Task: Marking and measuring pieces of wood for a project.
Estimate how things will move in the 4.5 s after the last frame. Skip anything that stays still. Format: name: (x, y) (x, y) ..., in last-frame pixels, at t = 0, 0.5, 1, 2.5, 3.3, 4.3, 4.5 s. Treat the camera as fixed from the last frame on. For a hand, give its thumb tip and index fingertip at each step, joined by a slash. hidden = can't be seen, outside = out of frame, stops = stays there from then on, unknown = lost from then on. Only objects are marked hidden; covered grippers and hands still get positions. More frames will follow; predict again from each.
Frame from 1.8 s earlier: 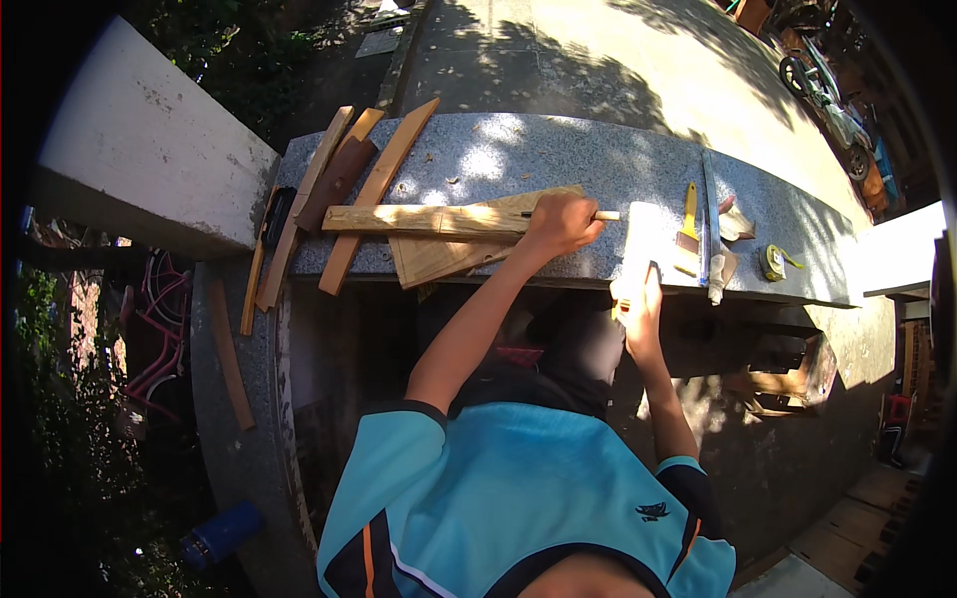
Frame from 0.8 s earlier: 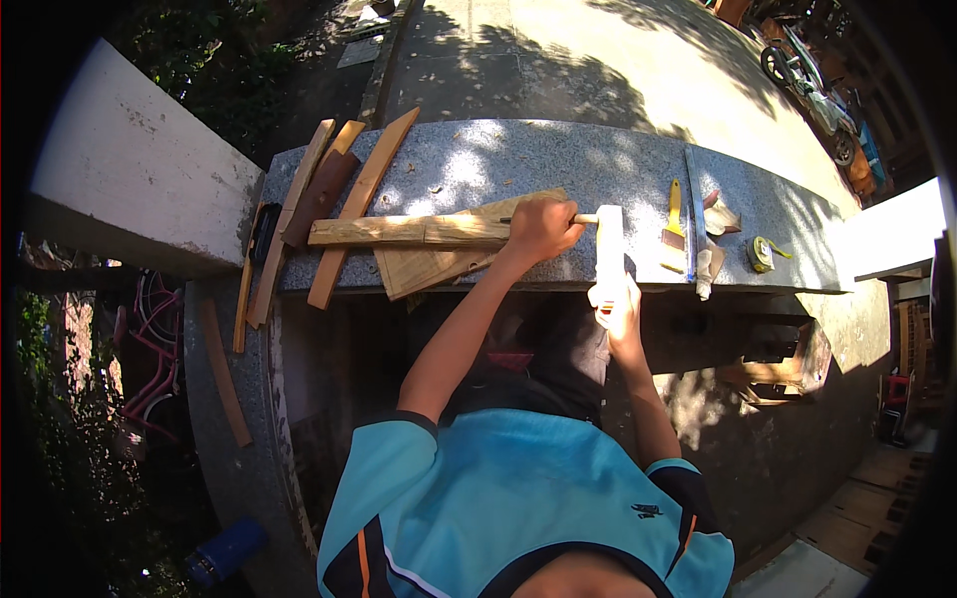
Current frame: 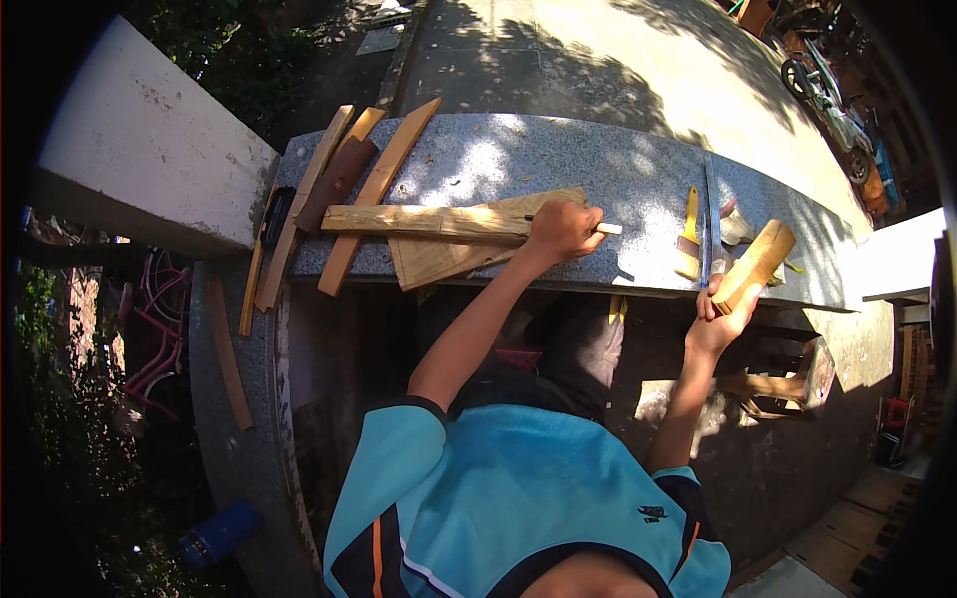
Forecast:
wooden-handled chisel: (577, 224) (575, 225) (574, 218) (564, 215) (563, 212) (560, 207) (579, 222)
short thick wooden block: (754, 266) (663, 255) (723, 269) (626, 247) (696, 233) (695, 238) (711, 261)
left hand: (602, 234)/(586, 227) (601, 233)/(581, 230) (601, 229)/(584, 223) (592, 221)/(580, 218) (590, 218)/(577, 217) (586, 209)/(577, 209) (603, 230)/(593, 224)
right hand: (761, 289)/(730, 268) (664, 275)/(642, 283) (698, 280)/(669, 271) (633, 261)/(626, 263) (695, 251)/(676, 253) (699, 247)/(673, 249) (722, 266)/(695, 262)

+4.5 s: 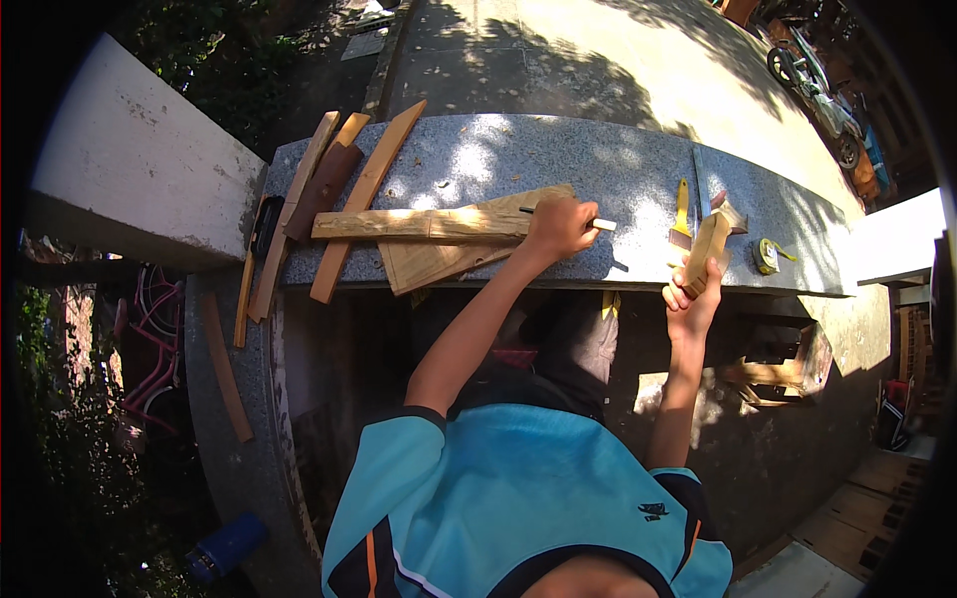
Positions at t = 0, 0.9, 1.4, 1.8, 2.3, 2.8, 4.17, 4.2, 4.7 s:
wooden-handled chisel: (571, 218) (575, 217) (577, 208) (574, 206) (571, 204) (572, 206) (560, 201) stops
short thick wooden block: (706, 253) (679, 261) (676, 261) (667, 259) (665, 257) (687, 236) (631, 217) (638, 215) (717, 220)
left hand: (596, 225)/(586, 220) (601, 223)/(591, 219) (620, 216)/(590, 206) (618, 206)/(591, 204) (611, 206)/(586, 205) (595, 209)/(585, 207) (576, 201)/(572, 197) stops
right hand: (717, 257)/(690, 254) (691, 266)/(670, 269) (688, 266)/(667, 271) (683, 264)/(663, 272) (679, 261)/(660, 270) (697, 242)/(674, 246) (667, 220)/(659, 233) (651, 223)/(646, 235) (711, 222)/(688, 231)

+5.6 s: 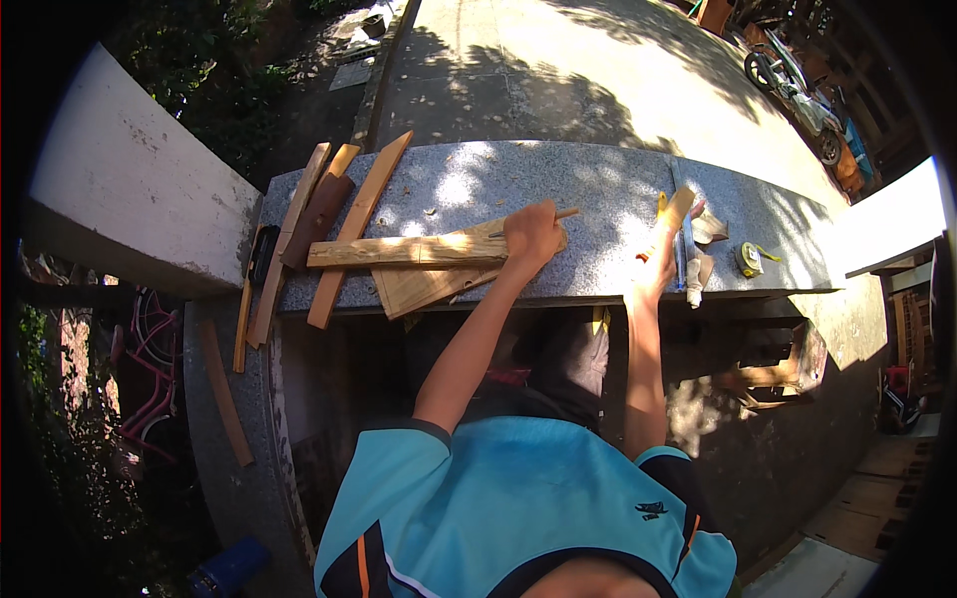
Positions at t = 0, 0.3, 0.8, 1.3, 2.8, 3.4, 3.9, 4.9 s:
wooden-handled chisel: (535, 223) (542, 225) (537, 223) (534, 220) (529, 221) (516, 222) (505, 210) (449, 232)
short thick wooden block: (668, 224) (678, 214) (619, 208) (600, 220) (599, 211) (582, 228) (596, 217) (582, 225)
left hand: (552, 222)/(547, 219) (559, 221)/(555, 220) (550, 220)/(547, 217) (550, 216)/(545, 212) (547, 218)/(539, 215) (529, 220)/(525, 218) (523, 200)/(510, 206) (473, 231)/(463, 225)
right hand: (640, 244)/(633, 243) (680, 224)/(659, 235) (632, 224)/(618, 240) (619, 232)/(611, 250) (622, 220)/(607, 235) (582, 241)/(585, 240) (587, 230)/(599, 229) (481, 263)/(484, 237)

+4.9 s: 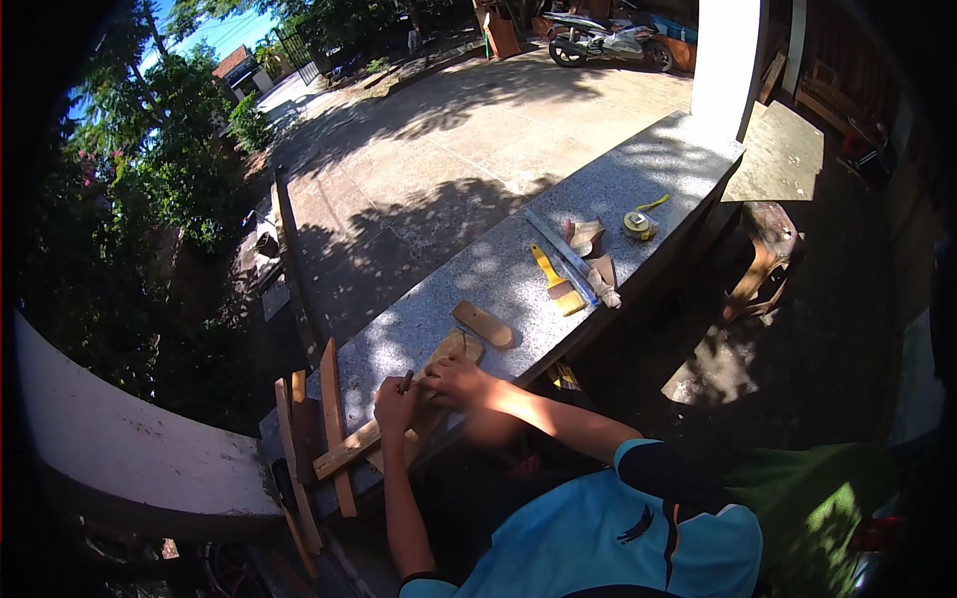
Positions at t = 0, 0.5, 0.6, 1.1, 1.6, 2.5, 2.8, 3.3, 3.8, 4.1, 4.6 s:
wooden-handled chisel: (401, 395) (379, 382) (376, 397) (396, 378) (400, 379) (395, 338) (407, 338) (415, 329) (432, 330) (446, 328) (464, 334)
short thick wooden block: (483, 324) (483, 324) (483, 324) (483, 324) (483, 324) (483, 324) (483, 324) (483, 324) (483, 324) (484, 325) (503, 342)
left hand: (416, 383)/(407, 383) (385, 361)/(391, 374) (382, 371)/(388, 384) (420, 376)/(415, 373) (417, 378)/(414, 373) (410, 311)/(417, 330) (419, 309)/(428, 337) (432, 307)/(430, 335) (451, 308)/(448, 334) (464, 308)/(459, 323) (484, 312)/(476, 313)
right hand: (436, 402)/(424, 383) (436, 383)/(420, 365) (433, 386)/(422, 368) (439, 383)/(429, 363) (439, 386)/(426, 364) (491, 330)/(497, 314) (492, 329)/(499, 315) (491, 330)/(497, 316) (488, 332)/(495, 320) (489, 348)/(486, 315) (502, 345)/(499, 321)

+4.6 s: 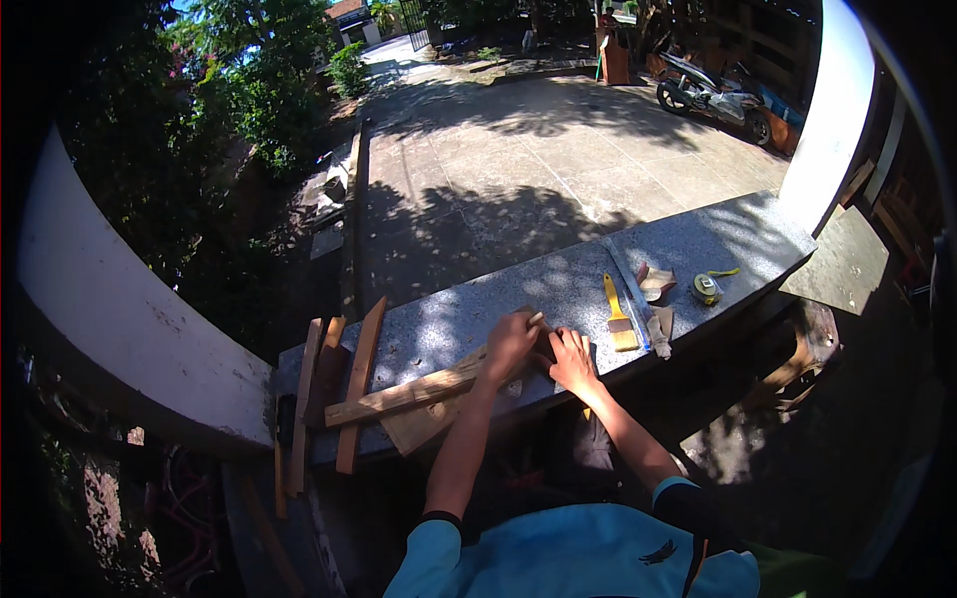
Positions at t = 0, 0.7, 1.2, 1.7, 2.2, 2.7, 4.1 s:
short thick wooden block: (547, 356) (575, 314) (559, 313) (570, 303) (549, 331) (571, 304) (544, 316)
left hand: (539, 322)/(530, 320) (531, 318)/(523, 324) (529, 322)/(517, 324) (528, 318)/(516, 329) (516, 318)/(511, 324) (520, 317)/(515, 321) (510, 321)/(506, 324)
right hand: (544, 359)/(548, 335) (594, 314)/(581, 319) (580, 312)/(568, 319) (585, 308)/(572, 307) (553, 344)/(551, 325) (576, 318)/(574, 300) (559, 309)/(554, 317)

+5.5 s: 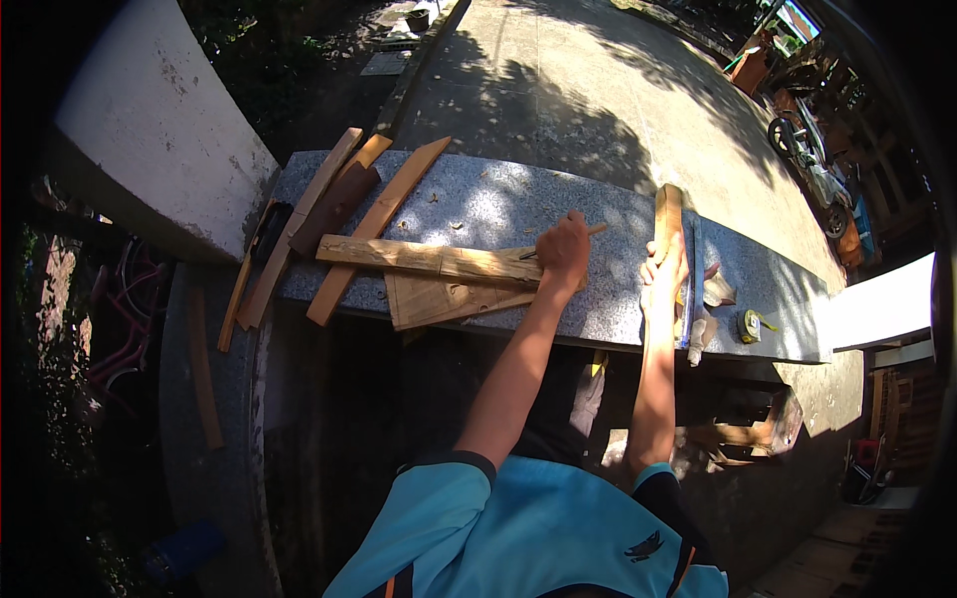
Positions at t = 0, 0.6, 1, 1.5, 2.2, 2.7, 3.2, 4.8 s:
short thick wooden block: (667, 227) (662, 244) (645, 253) (673, 264) (648, 264) (629, 265) (658, 263) (674, 271)
left hand: (582, 225)/(573, 228) (594, 227)/(585, 226) (588, 237)/(582, 235) (597, 247)/(591, 248) (593, 247)/(589, 247) (586, 246)/(582, 246) stops
right hand: (678, 236)/(671, 223) (674, 256)/(659, 247) (653, 266)/(652, 247) (664, 280)/(663, 262) (662, 278)/(658, 259) (663, 276)/(651, 262) (662, 278)/(661, 261) (673, 279)/(662, 268)

